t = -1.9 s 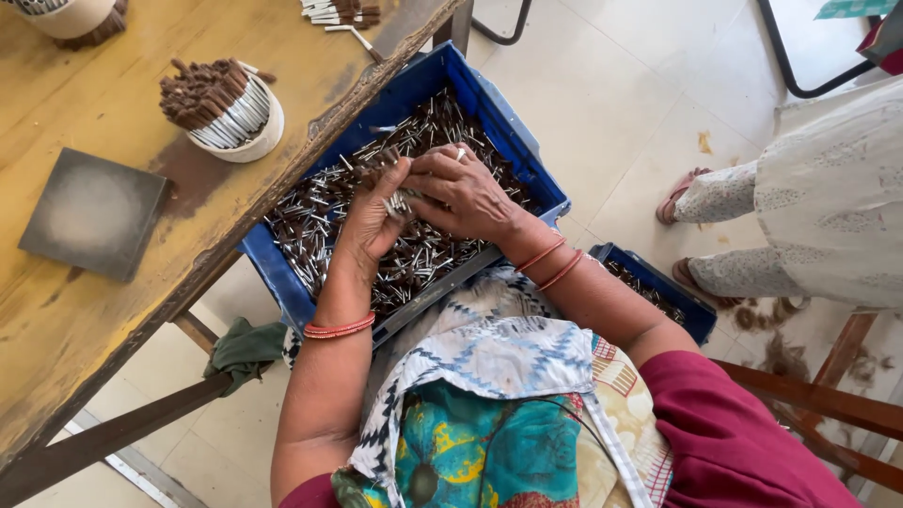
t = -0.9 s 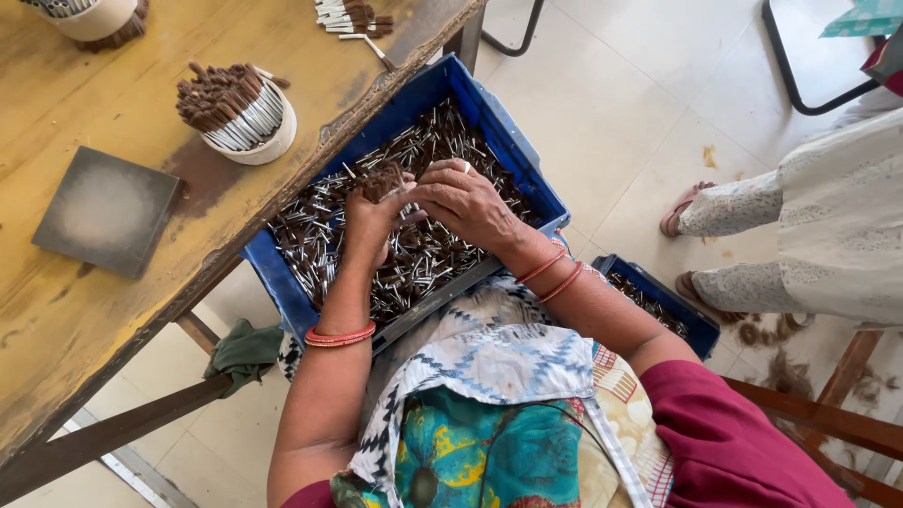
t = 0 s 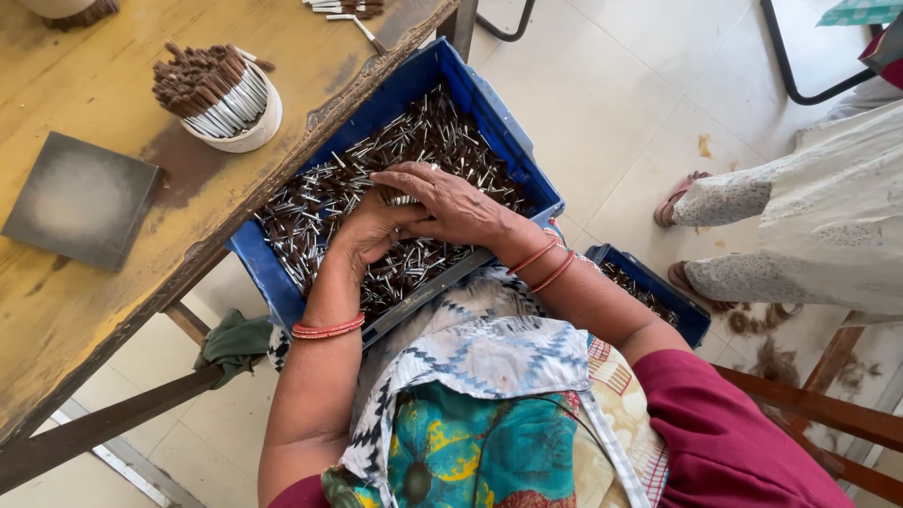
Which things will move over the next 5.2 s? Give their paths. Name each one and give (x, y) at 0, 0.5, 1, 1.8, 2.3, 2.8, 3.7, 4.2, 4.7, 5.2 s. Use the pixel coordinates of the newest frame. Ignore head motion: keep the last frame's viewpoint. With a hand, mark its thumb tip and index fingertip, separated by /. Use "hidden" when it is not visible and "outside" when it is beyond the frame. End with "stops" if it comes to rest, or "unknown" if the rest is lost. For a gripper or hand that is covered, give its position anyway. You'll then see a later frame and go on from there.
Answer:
bunch of small brown-bristled brush heads: (397, 196) (394, 196) (410, 188) (436, 196) (436, 194) (432, 193) (398, 189) (419, 184) (375, 165) (377, 172)
left hand: (422, 210)/(421, 179) (424, 206)/(427, 174) (428, 205)/(403, 154) (457, 205)/(406, 116) (443, 203)/(414, 121) (440, 203)/(409, 125) (433, 209)/(433, 188) (429, 189)/(399, 117) (399, 166)/(404, 164) (409, 168)/(408, 161)
right hand: (398, 240)/(373, 171) (403, 233)/(370, 172) (403, 215)/(391, 170) (428, 177)/(426, 171) (431, 174)/(428, 171) (427, 172)/(426, 169) (402, 215)/(376, 154) (415, 167)/(414, 160) (408, 180)/(402, 160) (422, 165)/(413, 150)

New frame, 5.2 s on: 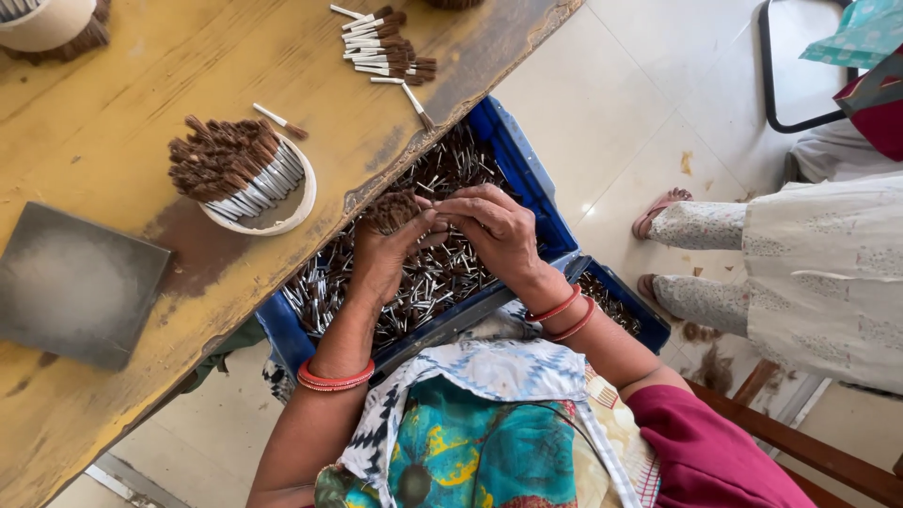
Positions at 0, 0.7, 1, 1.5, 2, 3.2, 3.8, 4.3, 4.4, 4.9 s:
bunch of small brown-bristled brush heads: (394, 214) (410, 217) (423, 228) (432, 232) (428, 229) (400, 208) (411, 215) stops
left hand: (431, 214)/(428, 203) (428, 228)/(417, 178) (440, 233)/(407, 163) (445, 230)/(408, 158) (450, 236)/(405, 159) (422, 213)/(418, 184) (438, 224)/(408, 177) (436, 221)/(432, 203) (423, 213)/(423, 196) (435, 219)/(416, 192)
right hand: (447, 217)/(440, 202) (424, 248)/(416, 227) (424, 229)/(426, 207) (433, 221)/(431, 208) (438, 213)/(435, 205) (428, 249)/(417, 182) (425, 238)/(414, 206) (440, 235)/(434, 221) (444, 221)/(432, 202) (420, 272)/(402, 239)

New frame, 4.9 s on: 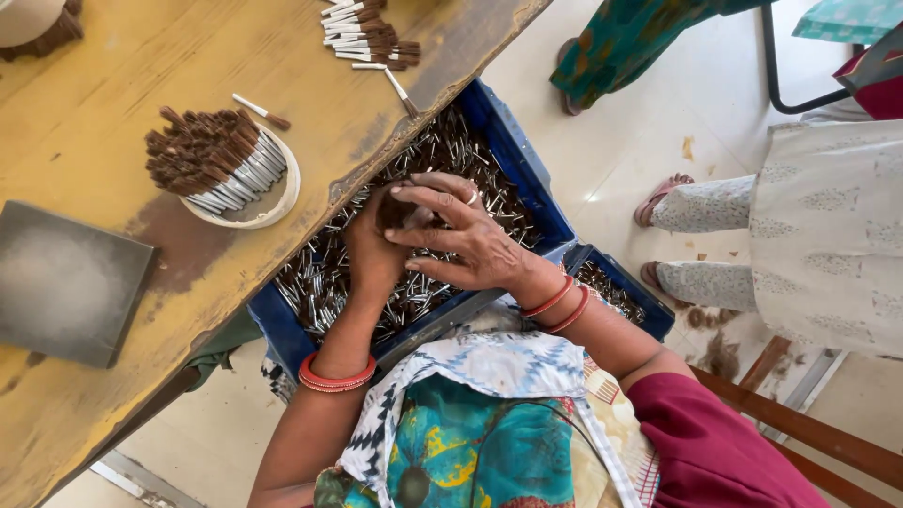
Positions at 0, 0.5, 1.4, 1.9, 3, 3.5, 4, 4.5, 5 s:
bunch of small brown-bristled brush heads: (399, 210) (387, 207) (409, 220) (421, 215) (419, 228) (319, 190) (194, 179) hidden hidden
left hand: (427, 211)/(408, 184) (414, 205)/(411, 189) (443, 241)/(446, 206) (444, 229)/(442, 202) (432, 239)/(391, 167) (289, 231)/(207, 177) (246, 198)/outside (246, 219)/(24, 155) (393, 255)/(451, 220)
right hand: (411, 266)/(392, 234) (428, 238)/(425, 227) (410, 266)/(393, 197) (433, 205)/(431, 199) (416, 263)/(414, 185) (289, 171)/(293, 153) (210, 201)/(205, 177) (176, 212)/(34, 46) (482, 178)/(480, 169)

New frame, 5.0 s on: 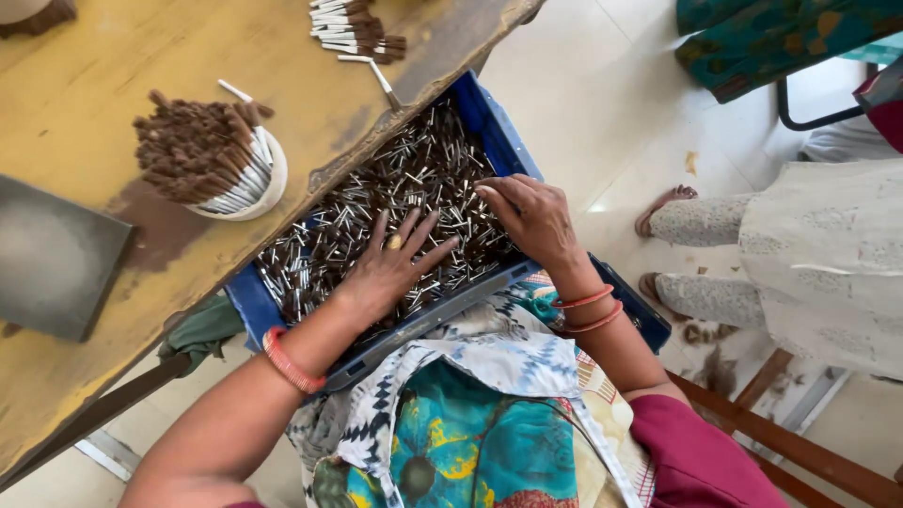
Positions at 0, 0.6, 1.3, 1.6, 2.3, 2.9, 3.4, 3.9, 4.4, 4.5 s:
bunch of small brown-bristled brush heads: hidden (435, 212) (407, 261) (414, 244) (394, 254) (402, 252) (398, 272) (414, 244) stops
left hand: (395, 267)/(453, 233) (440, 240)/(431, 219) (386, 226)/(401, 220) (423, 263)/(412, 232) (406, 267)/(397, 230) (414, 258)/(403, 227) (397, 240)/(406, 235) (440, 251)/(433, 233) (439, 252)/(424, 215) (437, 256)/(424, 230)
right hand: (483, 193)/(481, 184) (479, 205)/(476, 183) (423, 276)/(415, 256) (433, 269)/(418, 248) (413, 274)/(401, 260) (420, 277)/(410, 223) (422, 292)/(414, 274) (444, 247)/(423, 241) (428, 252)/(420, 196) (427, 260)/(414, 232)

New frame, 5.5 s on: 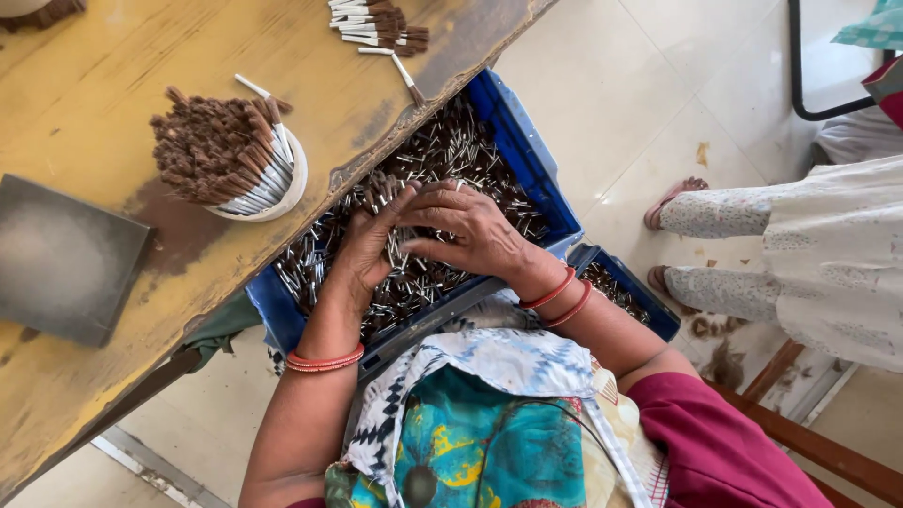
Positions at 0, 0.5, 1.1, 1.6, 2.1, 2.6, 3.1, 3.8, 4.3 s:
bunch of small brown-bristled brush heads: (391, 212) (381, 217) (389, 206) (406, 206) (394, 198) (399, 213) (409, 209) (409, 204) (398, 198)
left hand: (408, 196)/(413, 184) (371, 178)/(379, 171) (406, 193)/(406, 190) (423, 196)/(427, 184) (421, 208)/(417, 195) (426, 218)/(425, 189) (427, 207)/(416, 201) (437, 214)/(428, 195) (431, 211)/(422, 198)
right hand: (410, 244)/(401, 219) (405, 266)/(387, 185) (410, 260)/(400, 237) (450, 190)/(435, 176) (417, 232)/(401, 184) (395, 257)/(380, 186) (420, 223)/(402, 209) (425, 201)/(421, 157) (422, 205)/(419, 179)

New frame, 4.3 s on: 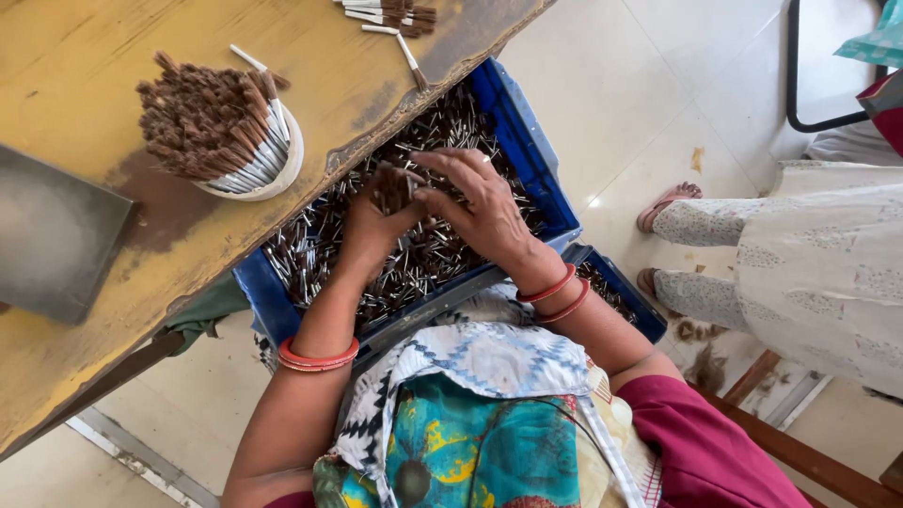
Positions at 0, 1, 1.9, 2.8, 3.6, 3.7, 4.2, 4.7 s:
bunch of small brown-bristled brush heads: (394, 190) (375, 205) (395, 202) (386, 189) (387, 202) (393, 196) (393, 173) (400, 173)
left hand: (427, 204)/(418, 191) (365, 167)/(370, 161) (415, 202)/(421, 186) (415, 189)/(415, 183) (402, 179)/(404, 172) (409, 175)/(411, 172) (406, 151)/(411, 151) (414, 152)/(418, 152)
right hand: (419, 197)/(417, 171) (401, 246)/(382, 179) (397, 250)/(378, 196) (415, 207)/(401, 186) (426, 206)/(420, 186) (505, 238)/(508, 219) (848, 471)/(807, 463) (675, 412)/(665, 408)

